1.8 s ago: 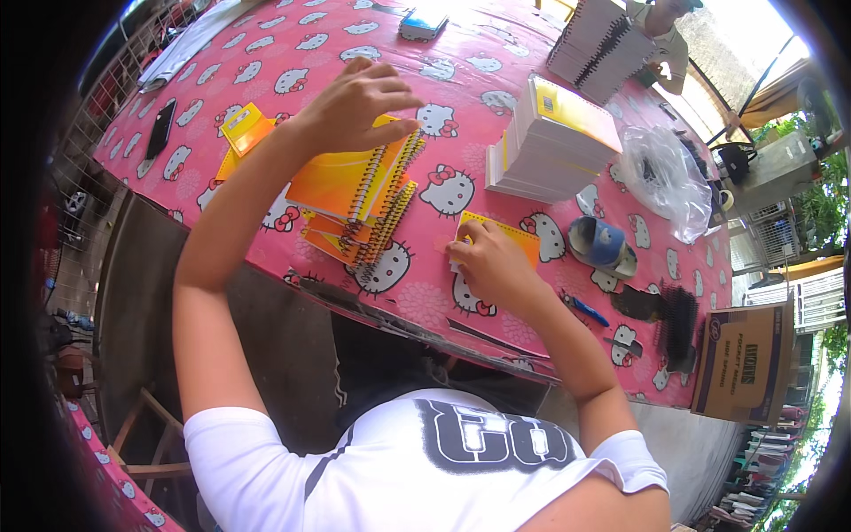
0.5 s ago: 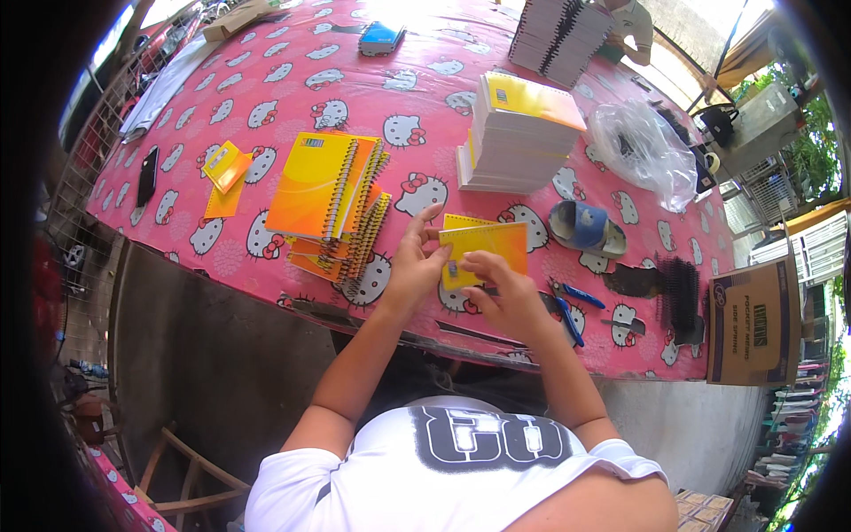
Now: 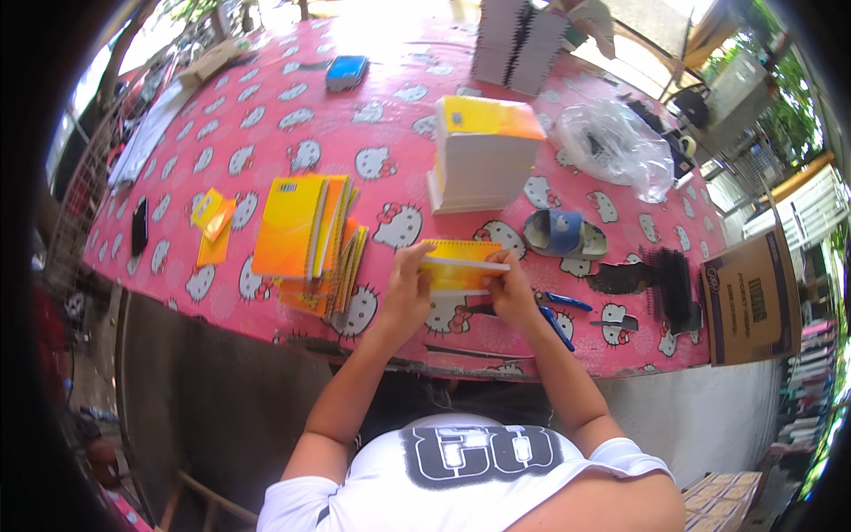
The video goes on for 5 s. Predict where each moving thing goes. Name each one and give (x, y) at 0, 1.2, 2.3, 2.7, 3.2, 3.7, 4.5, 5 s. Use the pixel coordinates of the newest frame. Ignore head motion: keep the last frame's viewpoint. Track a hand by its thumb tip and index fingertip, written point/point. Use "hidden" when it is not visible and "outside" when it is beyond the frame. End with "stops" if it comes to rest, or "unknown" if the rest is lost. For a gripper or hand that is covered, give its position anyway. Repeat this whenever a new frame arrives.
blue slide sandal: (564, 235) (564, 235) (564, 235) (564, 235) (564, 235) (559, 232) (519, 239) (497, 222)
black spiral coil: hidden (517, 271) (498, 280) (490, 272) (486, 268) (500, 275) (499, 274) (487, 266)
left hand: (424, 281)/(430, 247) (476, 274)/(478, 269) (480, 280)/(476, 263) (478, 274)/(479, 268) (475, 275)/(479, 267) (473, 276)/(474, 267) (470, 274)/(470, 249) (430, 253)/(425, 229)
right hand: (483, 280)/(486, 269) (518, 277)/(517, 259) (503, 284)/(503, 274) (502, 279)/(508, 268) (502, 276)/(509, 272) (574, 259)/(587, 234) (537, 257)/(536, 228) (523, 236)/(515, 202)

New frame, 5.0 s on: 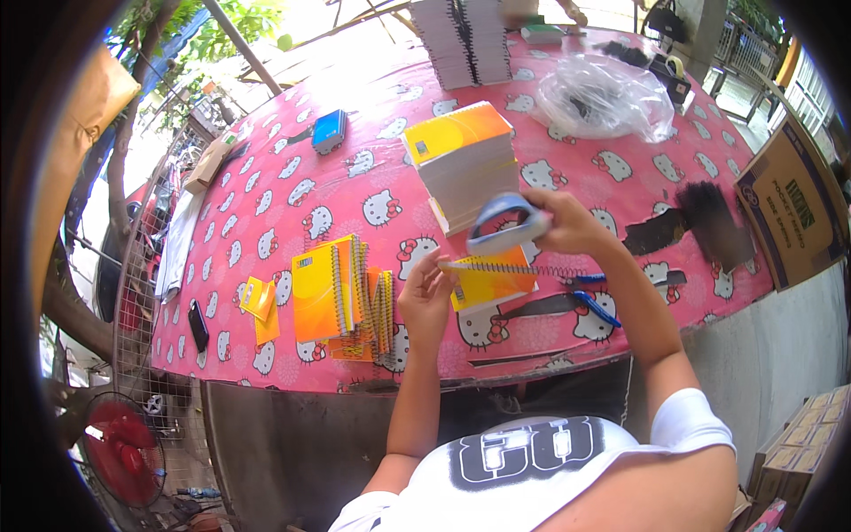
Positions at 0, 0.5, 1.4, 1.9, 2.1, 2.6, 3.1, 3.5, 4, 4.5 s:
yellow-orange pocket notebook: (492, 277) (495, 273) (496, 276) (501, 278) (436, 278) (318, 286) stops
blue slide sandal: (507, 223) (490, 234) (593, 213) stops
blue-handled cutting pliers: (588, 293) (588, 293) (552, 305) (524, 330) (542, 294) (612, 271) stops
black spiral coil: (512, 269) (496, 262) (499, 269) (504, 268) (409, 258) hidden hidden hidden hidden hidden
left hand: (454, 274)/(442, 253) (451, 275)/(443, 256) (500, 301)/(490, 294) (493, 306)/(487, 305) (386, 306)/(377, 321) (291, 315)/(281, 317) (434, 292)/(401, 265) (469, 298)/(464, 274) (493, 294)/(487, 277) (505, 295)/(505, 282)
right hand: (539, 227)/(519, 197) (522, 242)/(505, 213) (559, 325)/(561, 292) (543, 315)/(527, 336) (539, 307)/(541, 282) (519, 283)/(515, 245) (508, 286)/(497, 243) (516, 292)/(524, 268) (505, 302)/(507, 280) (690, 209)/(696, 205)

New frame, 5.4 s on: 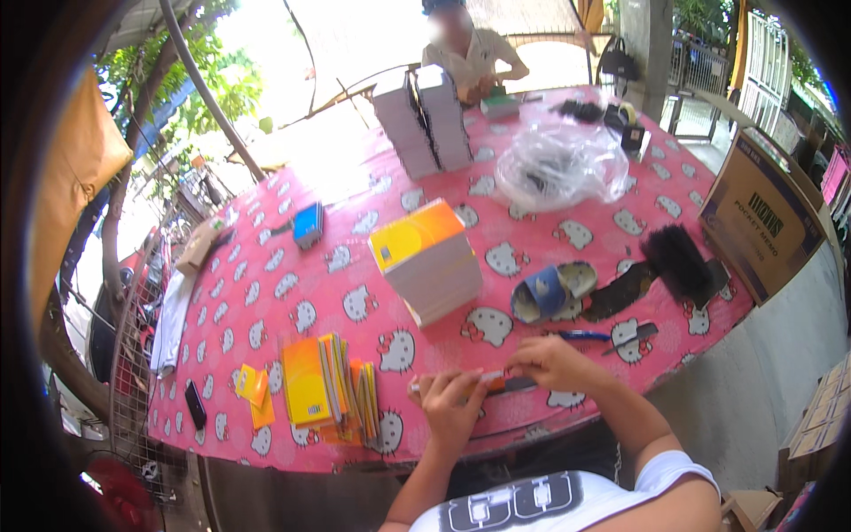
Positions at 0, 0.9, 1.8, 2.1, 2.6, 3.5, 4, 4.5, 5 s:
yellow-orange pocket notebook: (463, 383) (464, 386) (480, 391) (474, 393) (475, 392) (485, 388) (430, 361) (453, 375) (393, 381)
blue slide sandal: (553, 291) (553, 291) (541, 273) (545, 296) (551, 368) (481, 356) (565, 285) stops
blue-handled cutting pliers: (577, 338) (577, 338) (577, 338) (577, 338) (577, 338) (577, 338) (577, 338) (495, 412) (561, 352)
black spiral coil: (512, 376) (492, 381) (511, 384) (508, 386) (484, 388) (499, 380) (445, 342) (470, 372) (400, 372)
left hand: (486, 383)/(476, 376) (481, 389)/(472, 381) (496, 397)/(482, 382) (495, 394)/(481, 387) (493, 395)/(472, 371) (445, 394)/(435, 374) (454, 394)/(446, 389) (470, 400)/(461, 398) (377, 396)/(364, 397)
right hand: (514, 380)/(510, 370) (493, 383)/(500, 371) (565, 300)/(566, 277) (557, 319)/(554, 295) (539, 368)/(522, 347) (506, 354)/(490, 336) (575, 345)/(585, 315) (511, 427)/(507, 394) (563, 363)/(564, 345)

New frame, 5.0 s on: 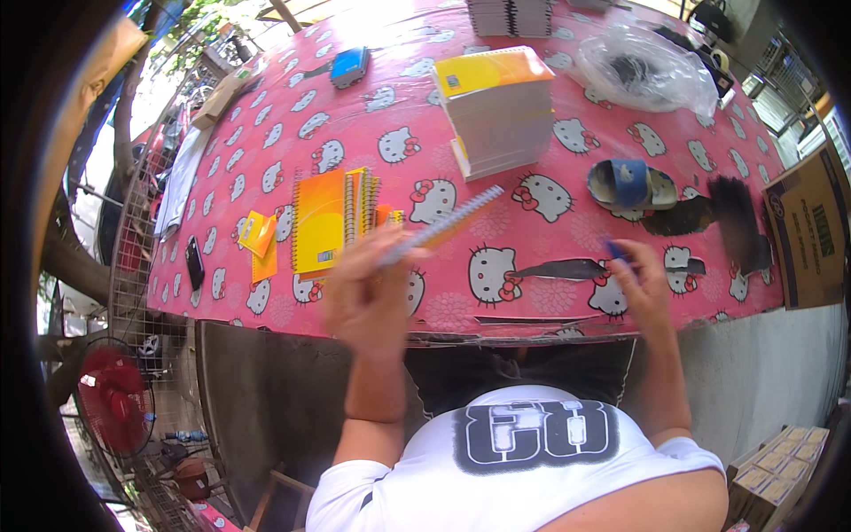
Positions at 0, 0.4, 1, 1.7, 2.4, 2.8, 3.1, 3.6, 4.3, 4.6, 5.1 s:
yellow-orange pocket notebook: (432, 233) (326, 238) (349, 231) (414, 286) hidden hidden hidden hidden hidden hidden hidden
stack of spiral-bound yellow notebooks: (343, 226) (343, 226) (346, 247) (407, 269) (626, 323) (616, 324) (625, 328) (602, 329) (614, 324) stops
blue-handled cutting pliers: (618, 253) (660, 256) stops
black spiral coil: (445, 222) (352, 229) hidden hidden hidden hidden hidden hidden hidden hidden hidden
left hand: (407, 250)/(392, 249) (321, 170)/(322, 151) (314, 209)/(345, 213) (389, 308)/(406, 241) (521, 346)/(626, 252) (527, 352)/(635, 250) (543, 360)/(660, 260) unknown
right hand: (614, 266)/(617, 248) (588, 266)/(610, 219) (351, 197)/(348, 230) (424, 285)/(467, 203) (584, 384)/(663, 325) (666, 379)/(653, 305) (650, 394)/(655, 319) (662, 365)/(652, 297) (549, 407)/(595, 356) (532, 396)/(605, 342) (609, 400)/(652, 310)

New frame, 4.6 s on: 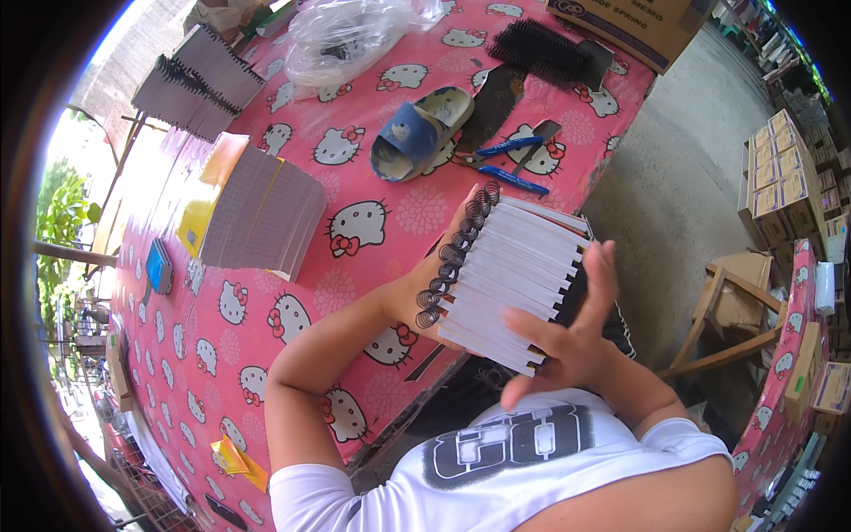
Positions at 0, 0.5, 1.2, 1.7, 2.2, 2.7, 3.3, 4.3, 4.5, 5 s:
stack of spiral-bound yellow notebooks: (505, 279) (504, 282) (512, 311) (303, 387) (252, 454) (256, 441) stops
left hand: (469, 370)/(498, 210) (477, 371)/(505, 201) (468, 347)/(483, 228) (276, 369)/(272, 311) (226, 440)/(238, 423) (226, 425)/(240, 409) (269, 492)/(260, 453) outside/(218, 507) (210, 317)/(227, 298) (200, 252)/(239, 236)
right hand: (503, 407)/(512, 311) (572, 351)/(541, 217) (623, 273)/(505, 231) (305, 373)/(310, 275) (224, 432)/(262, 394) (218, 394)/(257, 364) (232, 367)/(237, 371) (200, 160)/(206, 142) (249, 81)/(275, 115) (215, 132)/(262, 149)

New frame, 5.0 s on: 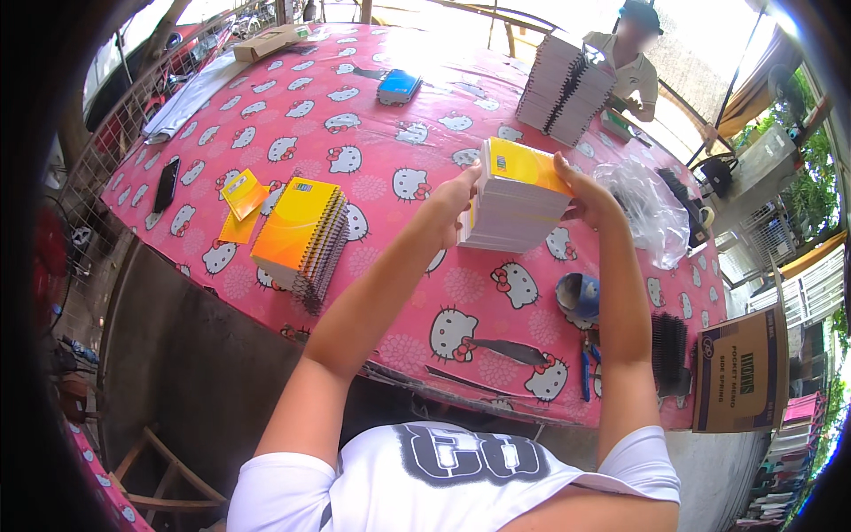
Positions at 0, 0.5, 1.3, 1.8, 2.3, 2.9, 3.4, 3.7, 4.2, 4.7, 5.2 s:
batch of unbound yellow notebooks: (524, 177) (528, 173) (538, 246) (472, 303) (469, 310) stops
batch of unbound yellow notebooks: hidden hidden (511, 200) (511, 200) (514, 202) (517, 202) (519, 202) (522, 200) (582, 223) (552, 267) (511, 309)
left hand: (478, 161)/(483, 186) (506, 146)/(499, 172) (518, 248)/(486, 210) (444, 304)/(420, 266) (473, 210)/(476, 188) (477, 211)/(477, 192) (485, 214)/(487, 191) (483, 213)/(481, 191) (491, 201)/(449, 181) (533, 240)/(520, 205) (486, 307)/(495, 276)
right hand: (561, 149)/(545, 183) (558, 156)/(545, 183) (587, 246)/(565, 229) (581, 205)/(571, 216) (563, 175)/(541, 196) (550, 186)/(542, 202) (553, 185)/(542, 204) (554, 187)/(544, 205) (623, 235)/(603, 225) (560, 337)/(561, 273) (424, 384)/(417, 349)

